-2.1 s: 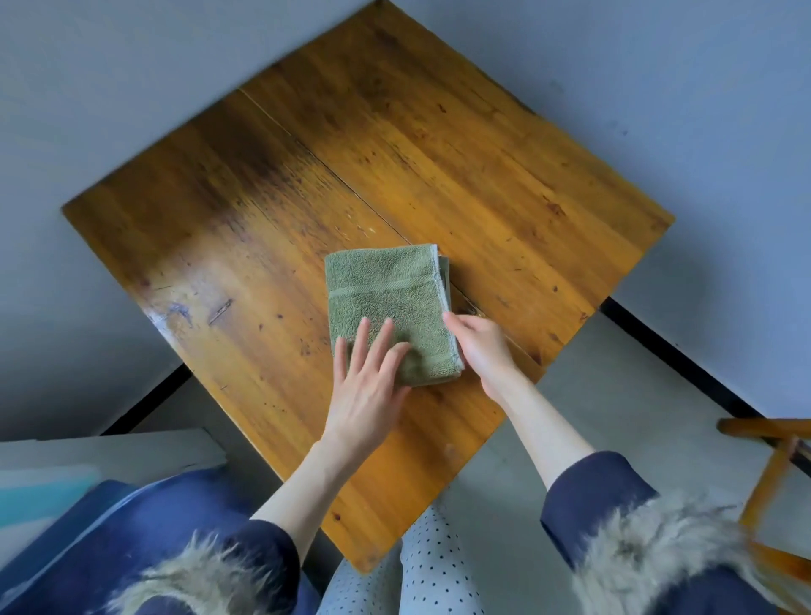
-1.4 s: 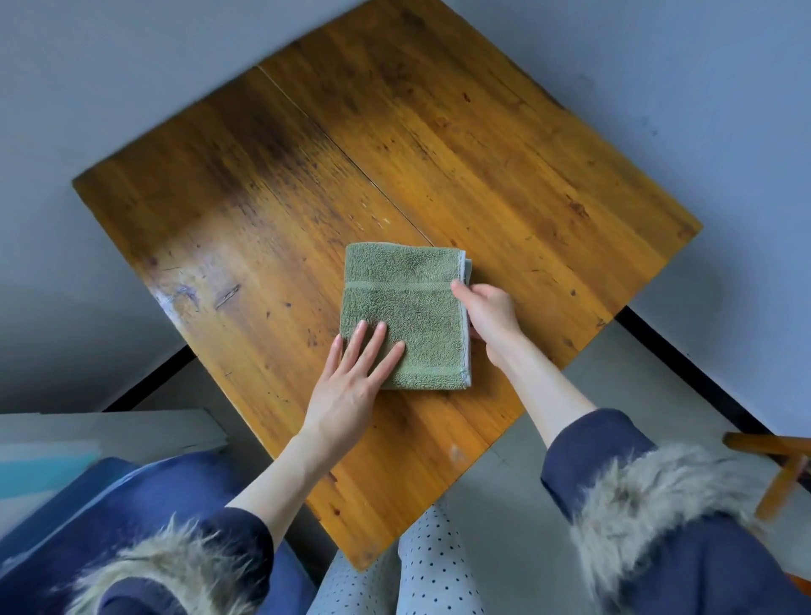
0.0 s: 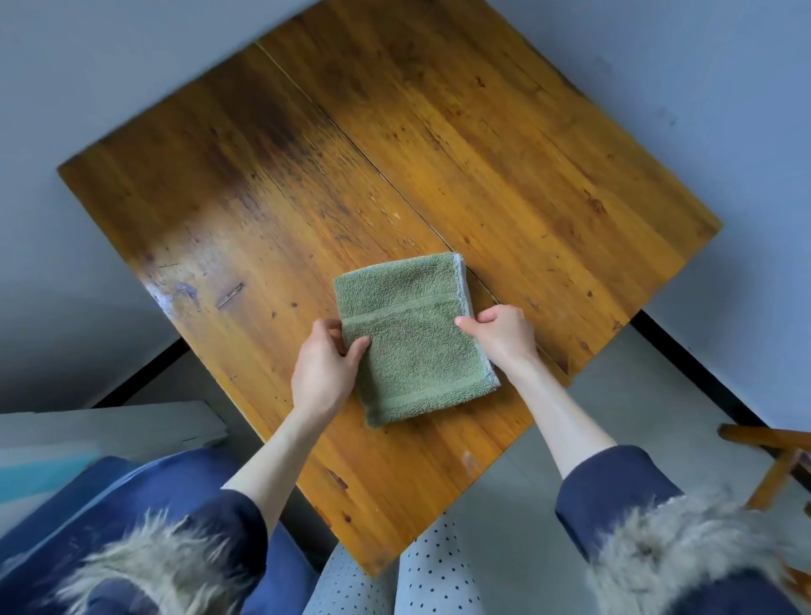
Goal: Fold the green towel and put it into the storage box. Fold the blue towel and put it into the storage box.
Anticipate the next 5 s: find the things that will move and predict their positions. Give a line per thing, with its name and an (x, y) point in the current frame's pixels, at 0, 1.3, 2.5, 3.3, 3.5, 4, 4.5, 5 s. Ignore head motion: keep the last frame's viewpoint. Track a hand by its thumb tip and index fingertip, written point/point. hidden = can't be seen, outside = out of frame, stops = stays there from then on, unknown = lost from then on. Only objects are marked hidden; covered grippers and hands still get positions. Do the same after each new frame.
green towel: (414, 336) outside outside outside outside outside outside hidden
left hand: (364, 334)/(340, 323) outside outside outside outside outside outside unknown
right hand: (455, 317)/(473, 341) (154, 585)/(155, 590) outside outside outside outside outside unknown

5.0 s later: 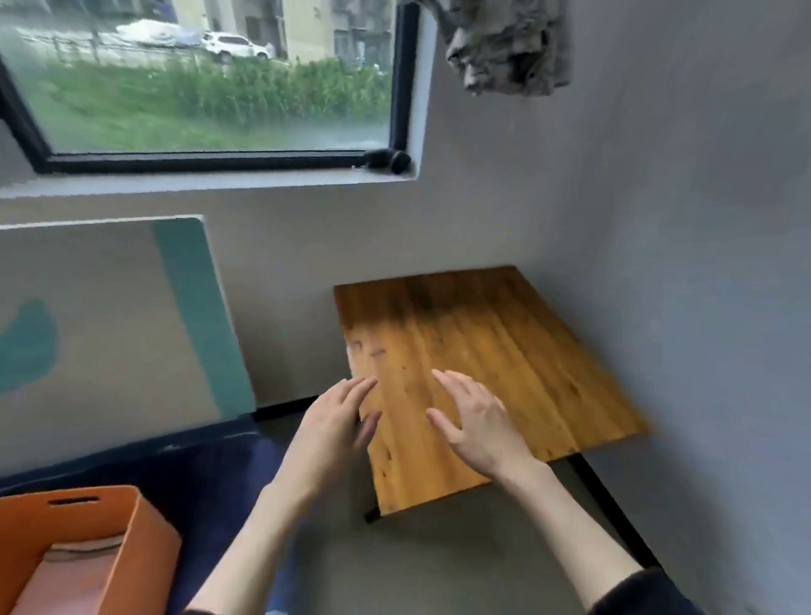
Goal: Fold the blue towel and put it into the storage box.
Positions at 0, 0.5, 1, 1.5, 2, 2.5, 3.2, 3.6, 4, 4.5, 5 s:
left hand: (379, 410)/(375, 374) outside unknown
right hand: (426, 404)/(431, 364) outside unknown

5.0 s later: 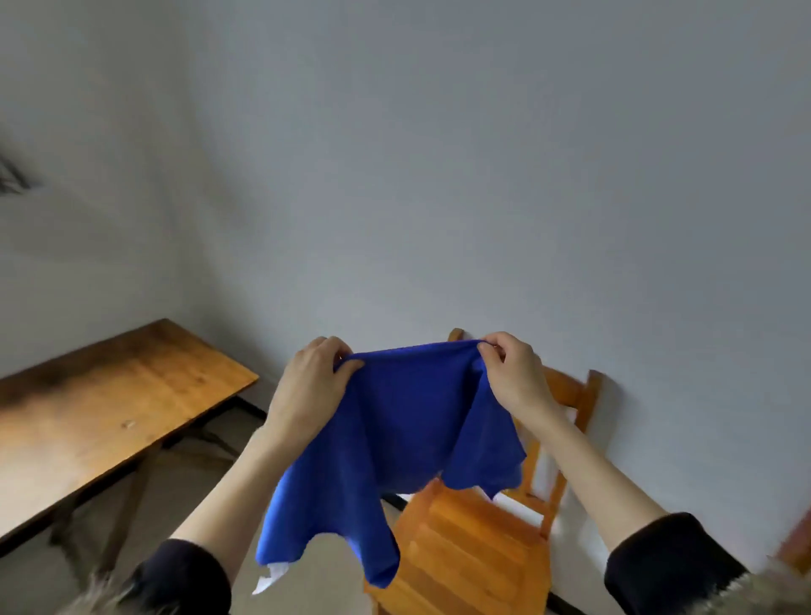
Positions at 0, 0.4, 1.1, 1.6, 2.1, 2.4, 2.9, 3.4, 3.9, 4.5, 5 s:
blue towel with white tag: (393, 431) (157, 446) (67, 364) (66, 377) (76, 388) (91, 390) (98, 424) (93, 422) (71, 421) (84, 424) (86, 431)
left hand: (355, 353)/(353, 359) (52, 386)/(37, 389) outside outside outside outside/(3, 391) outside outside outside (35, 429)/(23, 422) (152, 404)/(154, 390)
right hand: (483, 339)/(475, 348) (228, 327)/(233, 342) (128, 289)/(134, 295) (121, 309)/(146, 311) (134, 316)/(144, 318) (135, 327)/(138, 329) (81, 403)/(86, 400) (47, 454)/(50, 434) (45, 434)/(57, 423) (82, 405)/(87, 393) (182, 395)/(198, 385)

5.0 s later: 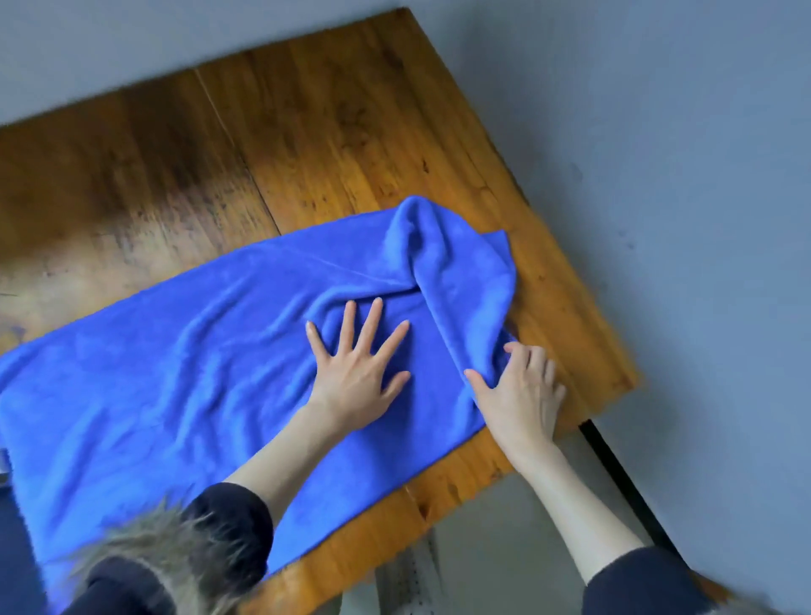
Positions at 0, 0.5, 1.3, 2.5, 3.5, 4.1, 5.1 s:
blue towel with white tag: (272, 387) (322, 364) (399, 365) (402, 347) (108, 514) (219, 446) (282, 434)
left hand: (405, 371)/(403, 318) (448, 320)/(466, 294) (523, 268)/(539, 264) (414, 153)/(425, 150) outside (17, 452)/(77, 401) (85, 537)/(34, 578)
right hand: (471, 372)/(506, 352) (544, 337)/(546, 325) (570, 346)/(569, 349) (631, 303)/(625, 300) outside outside/(189, 545) (359, 614)/(359, 614)

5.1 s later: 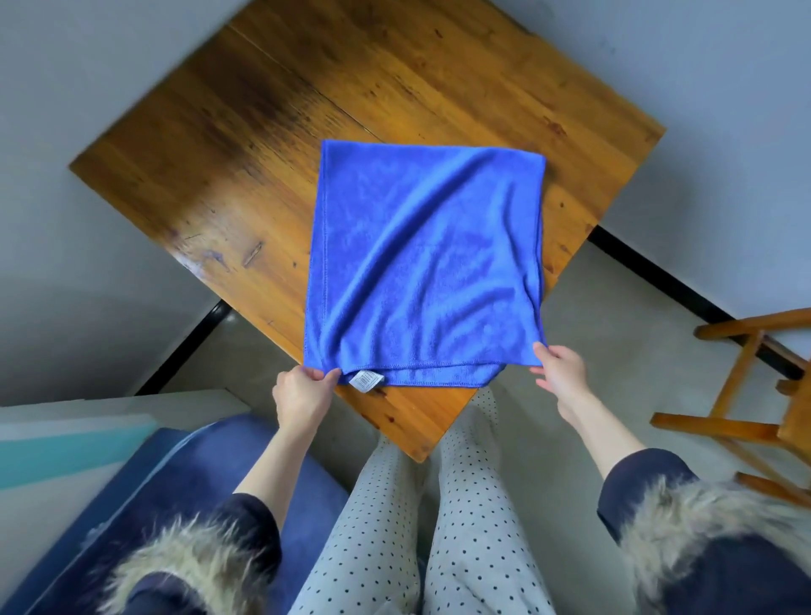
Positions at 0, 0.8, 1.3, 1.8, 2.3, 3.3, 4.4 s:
blue towel with white tag: (428, 260) (427, 268) (449, 206) (446, 249) (444, 240) (442, 248) (413, 107)
left hand: (333, 366)/(323, 389) (310, 363)/(307, 371) (252, 220)/(252, 222) (338, 314)/(340, 318) (366, 273)/(363, 279) (371, 329)/(361, 328) outside
right hand: (535, 346)/(532, 354) (519, 362)/(510, 365) (610, 253)/(613, 250) (591, 301)/(599, 299) (587, 295)/(593, 292) (575, 322)/(574, 318) outside

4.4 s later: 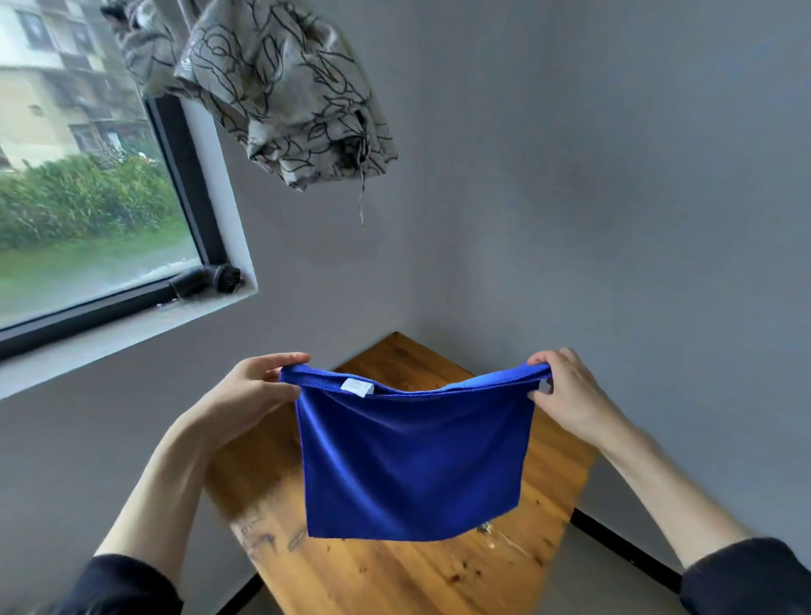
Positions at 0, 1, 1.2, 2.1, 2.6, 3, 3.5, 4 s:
blue towel with white tag: (416, 454) (373, 432) (370, 447) (390, 454) (398, 451) (405, 463) (395, 462) (374, 460)
left hand: (298, 393)/(314, 361) (237, 318)/(247, 317) (241, 332)/(252, 334) (260, 391)/(268, 398) (276, 421)/(281, 434) (297, 425)/(308, 430) (258, 422)/(264, 428) (237, 409)/(235, 417)
right hand: (531, 388)/(526, 366) (507, 334)/(499, 332) (502, 346)/(491, 343) (513, 329)/(499, 327) (510, 330)/(499, 326) (515, 343)/(509, 337) (503, 348)/(493, 347) (502, 350)/(491, 348)

